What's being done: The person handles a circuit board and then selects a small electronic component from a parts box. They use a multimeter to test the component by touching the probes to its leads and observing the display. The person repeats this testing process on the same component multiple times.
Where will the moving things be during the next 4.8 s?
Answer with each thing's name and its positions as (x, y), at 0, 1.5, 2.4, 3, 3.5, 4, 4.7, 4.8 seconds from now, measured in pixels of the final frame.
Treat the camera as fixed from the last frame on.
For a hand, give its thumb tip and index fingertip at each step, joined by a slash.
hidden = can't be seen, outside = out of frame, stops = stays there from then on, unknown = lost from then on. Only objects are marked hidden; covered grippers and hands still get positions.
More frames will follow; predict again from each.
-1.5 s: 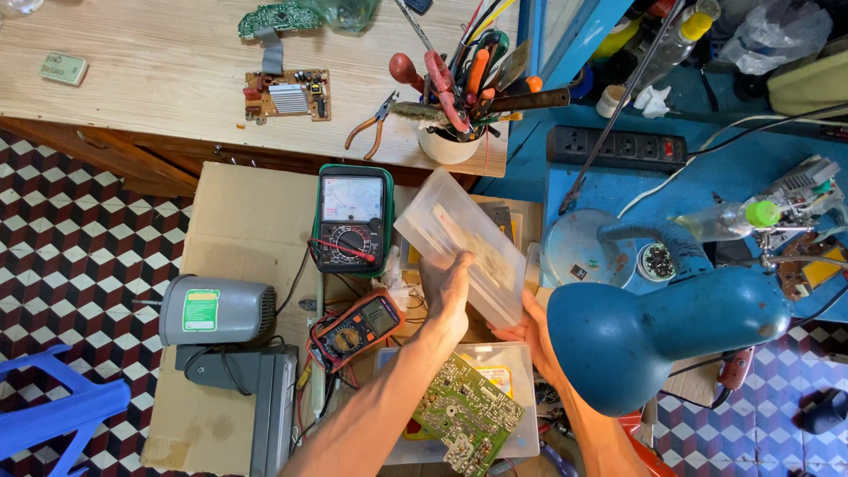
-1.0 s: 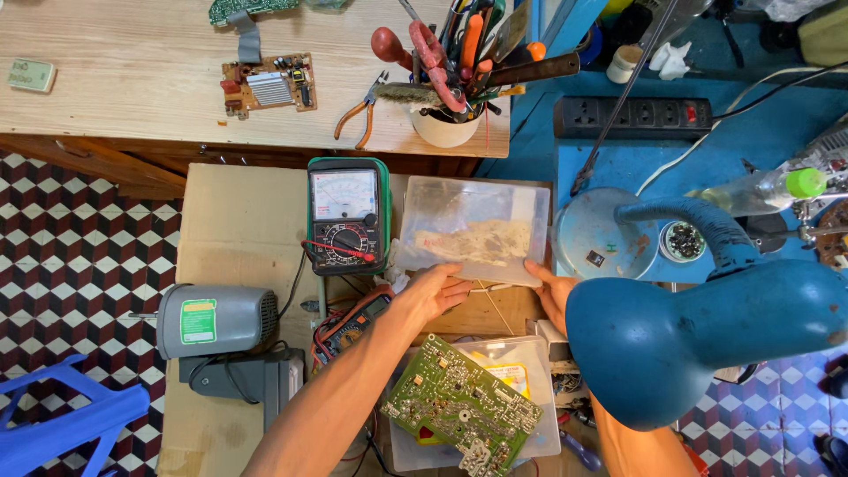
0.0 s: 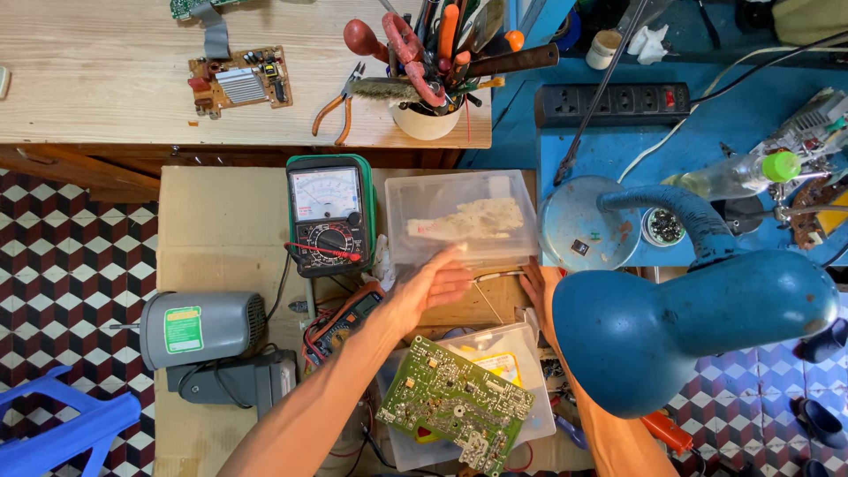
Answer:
clear plastic parts box with hinged lid: (461, 220) (454, 214) (449, 214) (438, 206) stops
left hand: (449, 249)/(461, 263) (420, 173)/(422, 183) (415, 180)/(415, 178) (377, 187)/(377, 156) (397, 229)/(373, 200) (407, 244)/(376, 209) (403, 237)/(377, 214) (404, 240)/(380, 218)
right hand: (541, 262)/(540, 250) (523, 293)/(531, 268) (521, 287)/(507, 276) (475, 215)/(493, 169) (476, 194)/(499, 146) (481, 189)/(503, 141) stops

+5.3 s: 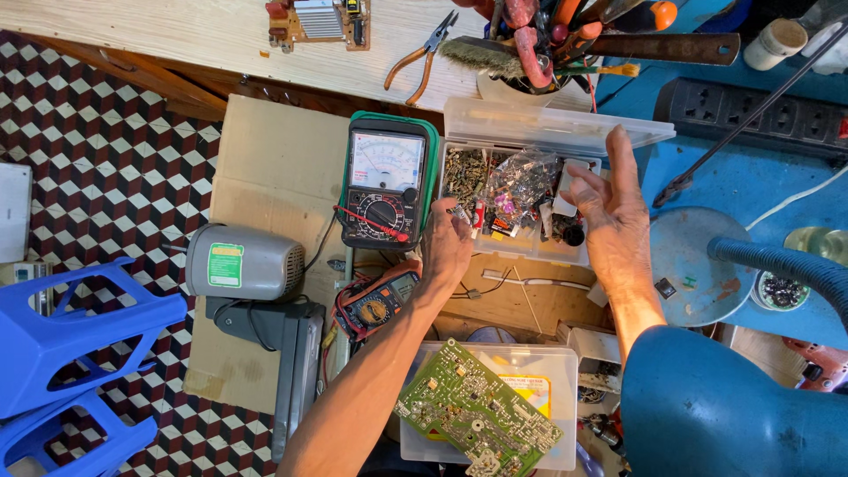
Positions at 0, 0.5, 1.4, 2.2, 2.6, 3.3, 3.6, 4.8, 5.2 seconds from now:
small electronic component: hidden hidden hidden hidden hidden (480, 229) (475, 239) (608, 445) (593, 449)
left hand: (460, 228)/(450, 203) (461, 231)/(453, 205) (464, 208)/(450, 185) (456, 200)/(447, 194) (455, 199)/(449, 197) (479, 233)/(478, 230) (475, 246)/(474, 238) (600, 463)/(595, 429) (586, 467)/(584, 448)
right hand: (575, 186)/(621, 131) (572, 192)/(616, 137) (553, 197)/(605, 142) (553, 194)/(603, 140) (553, 193)/(605, 138) (556, 222)/(588, 174) (549, 296)/(544, 275) (629, 450)/(605, 440) (611, 444)/(593, 446)

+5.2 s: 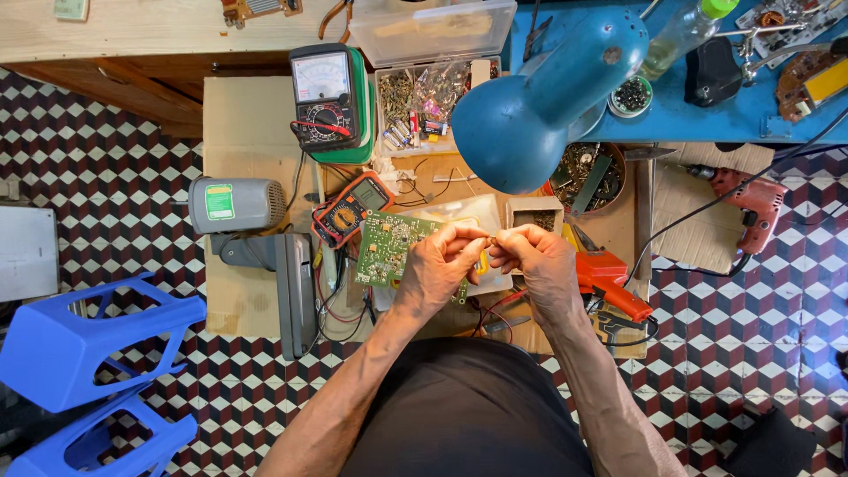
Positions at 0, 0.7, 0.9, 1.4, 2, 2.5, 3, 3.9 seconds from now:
small electronic component: (490, 238) (485, 252) (477, 244) (492, 257) (387, 227) (418, 267) (291, 291) hidden
left hand: (481, 244)/(482, 238) (470, 262)/(476, 250) (460, 252)/(468, 236) (480, 262)/(486, 256) (378, 237)/(382, 230) (408, 279)/(408, 264) (285, 305)/(284, 297) (330, 231)/(326, 229)
right hand: (506, 235)/(496, 244) (501, 249)/(494, 258) (507, 247)/(498, 253) (501, 255)/(489, 256) (578, 274)/(566, 284) (515, 320)/(514, 302) (530, 263)/(519, 284) (360, 337)/(372, 330)

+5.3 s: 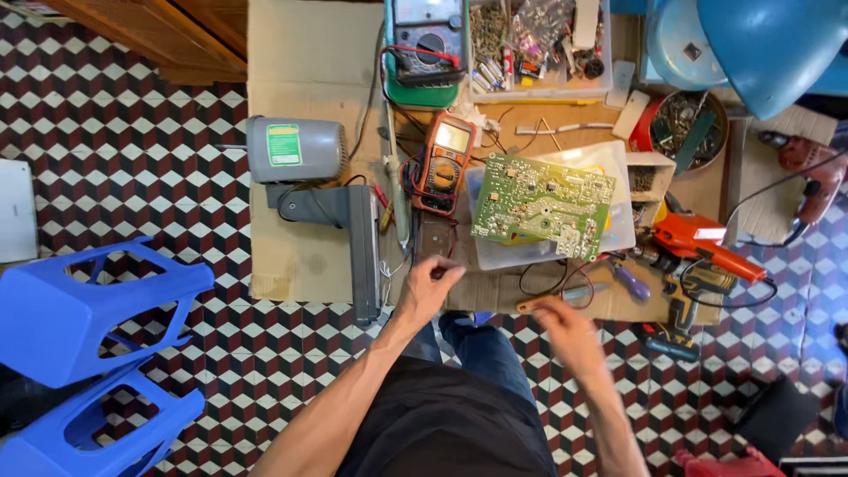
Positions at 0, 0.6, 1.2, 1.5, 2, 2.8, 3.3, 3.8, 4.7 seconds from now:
red multimeter probe: hidden (462, 305) (462, 265) (444, 257) (438, 280) (438, 276) (421, 239) (430, 228) (415, 262)
black multimeter probe: hidden hidden (495, 314) (473, 313) (493, 326) (494, 323) (457, 307) (498, 307) (462, 274)
small electronic component: hidden (366, 176) (385, 214) (394, 208) (427, 210) (431, 217) (409, 192) (416, 181) (420, 226)
left hand: (459, 271)/(456, 269) (359, 173)/(358, 186) (384, 218)/(386, 224) (384, 212)/(388, 208) (418, 210)/(422, 203) (424, 219)/(424, 207) (406, 204)/(402, 183) (411, 189)/(404, 171) (417, 229)/(408, 196)
right hand: (538, 311)/(536, 302) (468, 326)/(466, 321) (475, 281)/(444, 252) (439, 261)/(426, 261) (425, 242)/(424, 268) (424, 241)/(422, 268) (468, 304)/(461, 269) (506, 295)/(481, 285) (445, 234)/(430, 217)

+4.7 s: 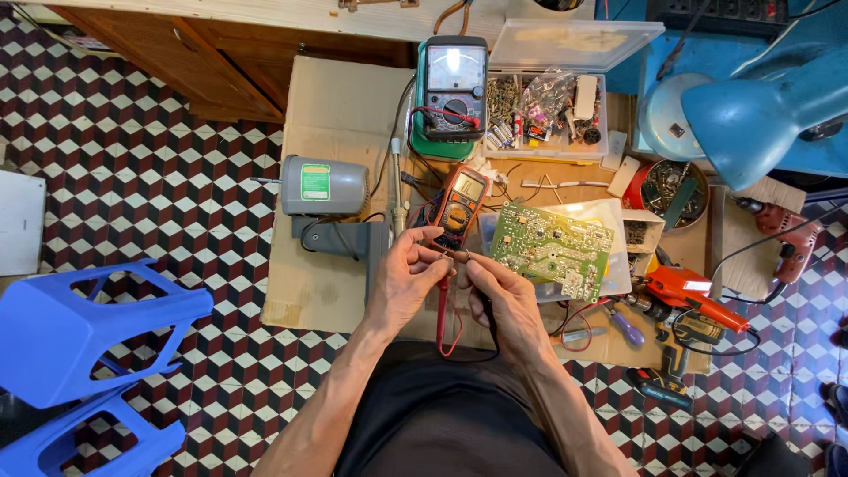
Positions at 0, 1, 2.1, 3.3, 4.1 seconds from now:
red multimeter probe: (443, 291) (432, 298) (429, 302) (436, 300) (515, 269)
black multimeter probe: (485, 305) (471, 302) (466, 301) (466, 301) (580, 264)
small electronic component: (449, 258) (444, 264) (442, 263) (447, 258) (574, 222)
left hand: (447, 261)/(439, 230) (443, 272)/(440, 241) (443, 272)/(435, 240) (442, 264)/(434, 239) (498, 236)/(503, 237)
right hand: (474, 267)/(458, 251) (463, 272)/(446, 263) (459, 271)/(446, 260) (462, 268)/(447, 254) (593, 238)/(571, 221)

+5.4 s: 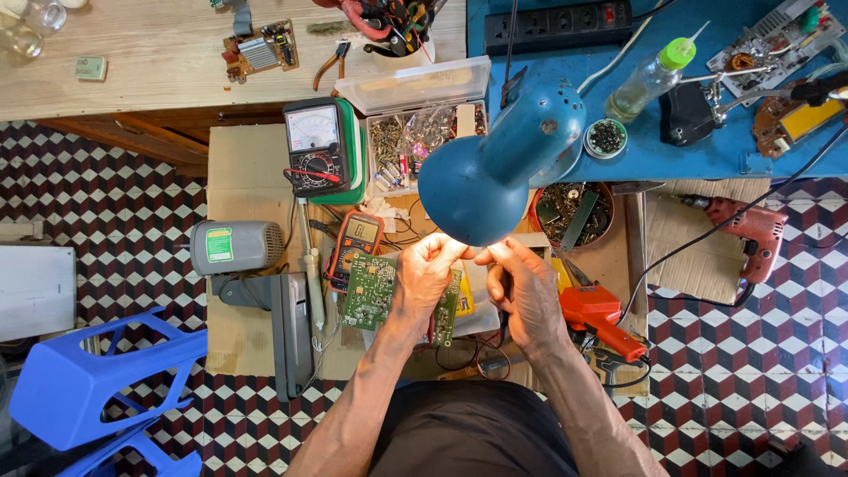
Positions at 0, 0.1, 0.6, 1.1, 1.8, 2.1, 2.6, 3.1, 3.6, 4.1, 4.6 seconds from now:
orange digital multimeter: (355, 249) (355, 249) (355, 249) (355, 249) (355, 249) (359, 252) (357, 254) (343, 303) (342, 303) (353, 300) (357, 299)
black multimeter probe: (507, 285) hidden hidden hidden (481, 321) (441, 363) (426, 368) (383, 390) (380, 400) (363, 402) (369, 407)
left hand: (464, 239)/(470, 252) (463, 240)/(469, 256) (457, 242)/(469, 254) (469, 250)/(471, 249) (316, 279)/(327, 268) (352, 257)/(338, 251) (346, 258)/(349, 257) (333, 310)/(346, 315) (325, 309)/(320, 308) (352, 309)/(360, 319) (358, 308)/(360, 315)
right hand: (494, 245)/(483, 253) (492, 243)/(485, 251) (484, 243)/(480, 250) (488, 240)/(479, 253) (462, 282)/(460, 296) (421, 328)/(419, 337) (415, 331)/(413, 343) (370, 350)/(369, 360) (362, 357)/(364, 367) (342, 366)/(346, 375) (347, 370)/(351, 378)

